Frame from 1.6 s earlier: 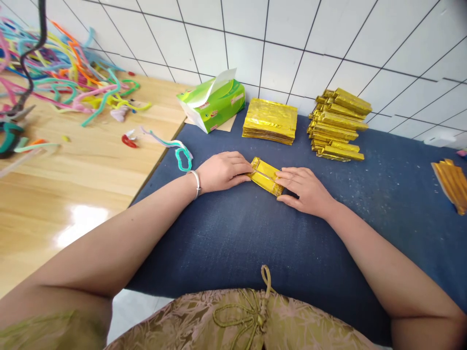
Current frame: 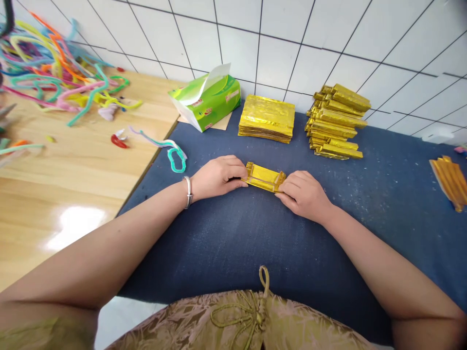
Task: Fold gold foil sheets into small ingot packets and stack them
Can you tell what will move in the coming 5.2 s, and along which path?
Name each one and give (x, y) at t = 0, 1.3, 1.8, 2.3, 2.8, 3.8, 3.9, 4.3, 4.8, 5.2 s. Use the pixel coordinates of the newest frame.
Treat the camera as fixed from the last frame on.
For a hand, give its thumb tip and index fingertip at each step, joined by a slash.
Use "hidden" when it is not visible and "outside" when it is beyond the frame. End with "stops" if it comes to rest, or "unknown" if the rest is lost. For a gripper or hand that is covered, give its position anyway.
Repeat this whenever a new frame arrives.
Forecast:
right hand: (280, 195)/(279, 194) (279, 192)/(286, 197) (277, 194)/(285, 196) (280, 194)/(285, 195) (282, 193)/(286, 195) (280, 195)/(283, 196) (281, 194)/(283, 195) (284, 191)/(282, 192) (287, 190)/(285, 191) (287, 187)/(285, 189)

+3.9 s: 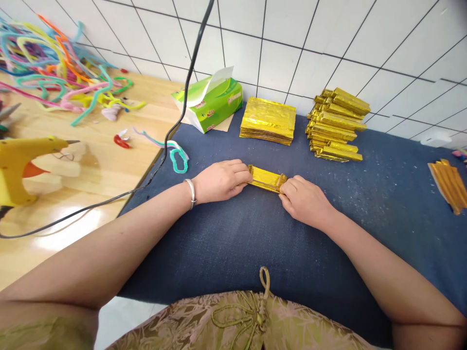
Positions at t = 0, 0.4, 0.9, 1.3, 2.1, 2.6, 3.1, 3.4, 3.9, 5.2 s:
left hand: (246, 184)/(250, 184) (246, 182)/(251, 182) (246, 182)/(253, 180) (247, 181)/(254, 179) (251, 174)/(252, 174) (252, 171)/(252, 172) (252, 170)/(252, 173) (252, 171)/(252, 173) (252, 179)/(252, 178) (252, 178)/(256, 180)
right hand: (282, 196)/(284, 197) (285, 192)/(283, 194) (287, 191)/(286, 193) (288, 189)/(286, 191) (288, 184)/(284, 186) (287, 183)/(284, 186) (286, 184)/(285, 186) (285, 184)/(285, 186) (286, 185)/(284, 187) (287, 185)/(280, 177)

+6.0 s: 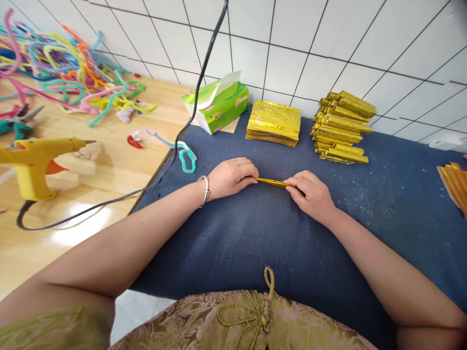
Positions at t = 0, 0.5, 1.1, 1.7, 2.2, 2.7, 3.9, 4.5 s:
left hand: (257, 180)/(256, 180) (256, 181)/(255, 181) (258, 186)/(256, 182) (260, 185)/(254, 183) (258, 186)/(254, 184) (259, 185)/(255, 184) (258, 174)/(260, 169) (267, 194)/(273, 185)
right hand: (291, 188)/(284, 184) (290, 187)/(287, 181) (293, 184)/(287, 179) (293, 184)/(289, 175) (295, 182)/(296, 180) (295, 186)/(296, 186) (290, 183)/(287, 182) (278, 194)/(275, 179)

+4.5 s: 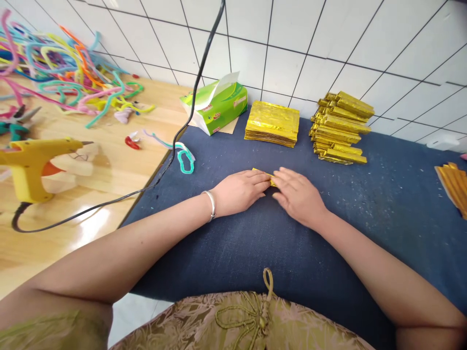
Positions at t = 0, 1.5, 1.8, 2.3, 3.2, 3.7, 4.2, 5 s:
left hand: (266, 195)/(272, 185) (263, 194)/(263, 179) (261, 190)/(261, 180) (243, 180)/(255, 177) (259, 179)/(263, 171) (255, 175)/(256, 179) (255, 183)/(268, 176) (256, 182)/(262, 180)
right hand: (277, 195)/(274, 180) (274, 213)/(283, 186) (275, 213)/(284, 187) (279, 211)/(286, 187) (287, 187)/(287, 180) (295, 184)/(289, 187) (295, 188)/(291, 176) (292, 186)/(287, 181)

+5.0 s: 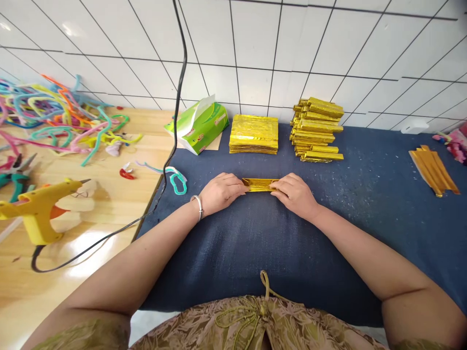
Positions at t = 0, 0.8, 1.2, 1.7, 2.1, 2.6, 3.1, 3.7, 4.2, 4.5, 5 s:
left hand: (243, 194)/(248, 191) (245, 185)/(246, 187) (244, 188)/(250, 188) (249, 190)/(250, 187) (261, 185)/(267, 184) (250, 192)/(262, 191) (243, 197)/(251, 194) (245, 206)/(245, 199) (248, 196)/(246, 196) stops
right hand: (274, 193)/(270, 189) (275, 188)/(275, 191) (275, 188)/(275, 187) (267, 205)/(264, 200) (276, 193)/(268, 185) (279, 192)/(269, 177) (281, 186)/(273, 181) (277, 192)/(272, 192) (277, 187)/(276, 191) stops

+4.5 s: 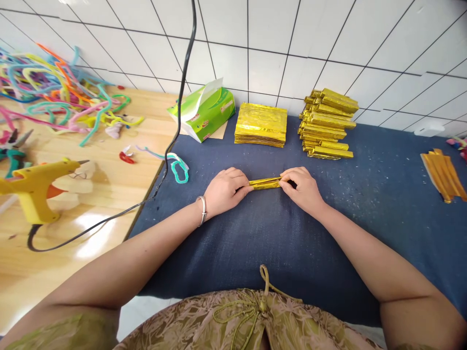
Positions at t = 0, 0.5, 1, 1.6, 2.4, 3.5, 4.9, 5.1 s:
folded gold foil sheet: (265, 183) (265, 183) (266, 184) (266, 183) (265, 181) (390, 134) (415, 45) (400, 58)
left hand: (251, 189)/(249, 188) (252, 188)/(248, 188) (252, 188)/(253, 184) (250, 193)/(252, 190) (252, 181)/(249, 181) (359, 146)/(345, 155) (389, 79)/(366, 107) (365, 91)/(348, 116)
right hand: (283, 182)/(283, 185) (283, 181)/(283, 185) (282, 181)/(281, 180) (286, 188)/(278, 183) (280, 179)/(280, 178) (425, 141)/(425, 111) outside outside

